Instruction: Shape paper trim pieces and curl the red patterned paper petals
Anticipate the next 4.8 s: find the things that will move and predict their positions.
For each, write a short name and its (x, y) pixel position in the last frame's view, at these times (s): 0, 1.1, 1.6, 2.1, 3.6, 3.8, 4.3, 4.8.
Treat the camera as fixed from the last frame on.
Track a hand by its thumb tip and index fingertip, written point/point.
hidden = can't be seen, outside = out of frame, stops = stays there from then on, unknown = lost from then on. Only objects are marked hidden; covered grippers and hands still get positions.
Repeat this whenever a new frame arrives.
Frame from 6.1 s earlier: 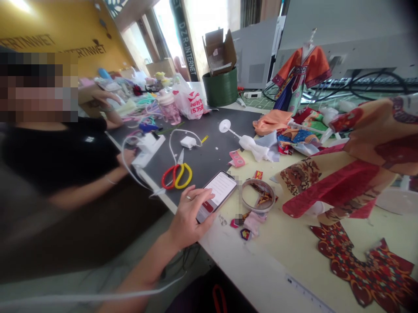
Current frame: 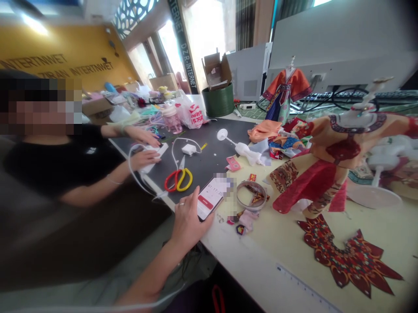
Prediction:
red patterned paper petal collar: (346, 259) (346, 259) (346, 259) (346, 259) (374, 263) (380, 265) (375, 266) (371, 266)
left hand: (210, 211)/(199, 186) (267, 241)/(275, 225) (305, 269)/(310, 253) (246, 243)/(251, 236) (401, 308)/(404, 303) (386, 301)/(408, 305) (375, 296)/(386, 296) (375, 301)/(374, 294)

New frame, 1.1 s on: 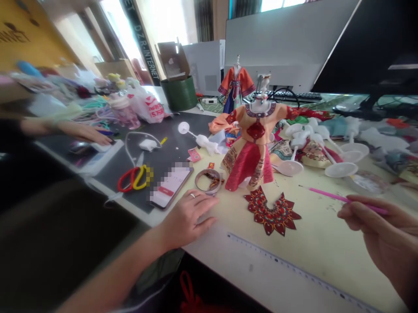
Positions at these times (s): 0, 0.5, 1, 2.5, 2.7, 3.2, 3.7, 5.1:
red patterned paper petal collar: (272, 213) (272, 213) (272, 213) (285, 213) (287, 213) (285, 214) (283, 216) (279, 216)
pink pen tool: (345, 200) (343, 202) hidden (411, 197) (381, 207) (371, 210) (364, 210) (319, 221)
left hand: (214, 216)/(220, 201) (242, 230)/(246, 217) (196, 222)/(202, 215) (295, 237)/(297, 233) (288, 235)/(298, 233) (283, 234)/(289, 232) (283, 237)/(284, 234) (273, 221)/(270, 221)

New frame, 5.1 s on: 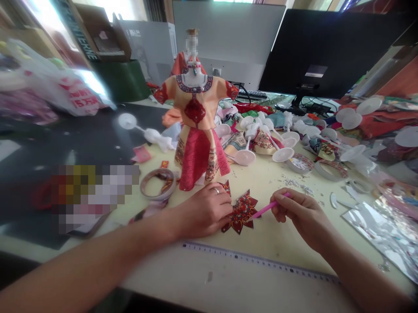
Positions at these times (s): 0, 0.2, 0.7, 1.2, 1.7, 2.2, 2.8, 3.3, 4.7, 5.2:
left hand: (230, 216)/(228, 217) (228, 217)/(230, 219) (234, 228)/(232, 229) (234, 227)/(232, 230) (236, 231)/(232, 231) (235, 230)/(233, 231) (235, 230)/(232, 231) (234, 234)/(228, 231) (238, 243)/(225, 241) (238, 244)/(227, 241)
right hand: (275, 194)/(273, 205) (271, 196)/(269, 207) (274, 194)/(272, 204) (270, 195)/(270, 207) (267, 195)/(267, 206) (270, 192)/(269, 203) (268, 195)/(268, 206) stops

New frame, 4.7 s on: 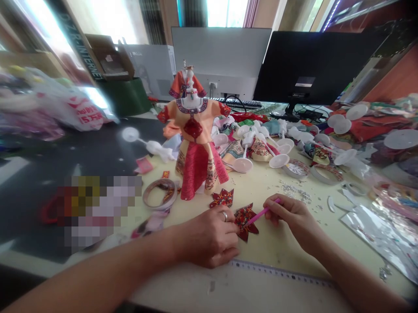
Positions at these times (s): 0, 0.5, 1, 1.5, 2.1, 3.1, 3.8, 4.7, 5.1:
pink pen tool: (263, 212) (261, 213) (266, 208) (277, 200) (276, 203) (264, 210) (263, 210) (264, 211) (266, 216)
left hand: (238, 250)/(226, 248) (239, 251)/(228, 249) (242, 254)/(230, 249) (241, 254)/(234, 250) (240, 229)/(244, 234) (244, 225)/(245, 225) (239, 223)/(239, 231) (240, 223)/(238, 230) (237, 227)/(238, 231)
right hand: (265, 201)/(267, 212) (264, 201)/(266, 212) (268, 198)/(269, 208) (285, 190)/(281, 198) (282, 192)/(279, 202) (270, 197)/(269, 207) (270, 197)/(269, 209) (270, 198)/(270, 210) (269, 201)/(271, 214)

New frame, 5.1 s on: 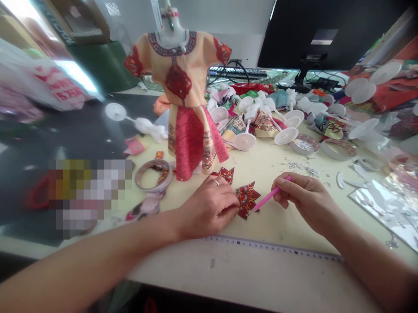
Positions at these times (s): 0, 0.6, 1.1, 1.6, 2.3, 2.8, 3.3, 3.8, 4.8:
pink pen tool: (270, 195) (268, 196) (267, 195) (268, 195) (281, 184) (287, 180) (312, 166) (328, 164) (319, 166)
left hand: (238, 207)/(238, 211) (237, 215)/(236, 219) (239, 218)/(240, 218) (242, 228)/(244, 218) (244, 236)/(247, 217) (245, 234)/(249, 215) (249, 247)/(247, 213) (239, 215)/(231, 203) (238, 210)/(235, 201)
right hand: (275, 179)/(276, 193) (268, 182)/(272, 198) (265, 182)/(271, 197) (266, 181)/(271, 196) (285, 171)/(286, 184) (291, 169)/(290, 178) (332, 151)/(330, 163) (335, 155)/(330, 164) (322, 158)/(320, 167)

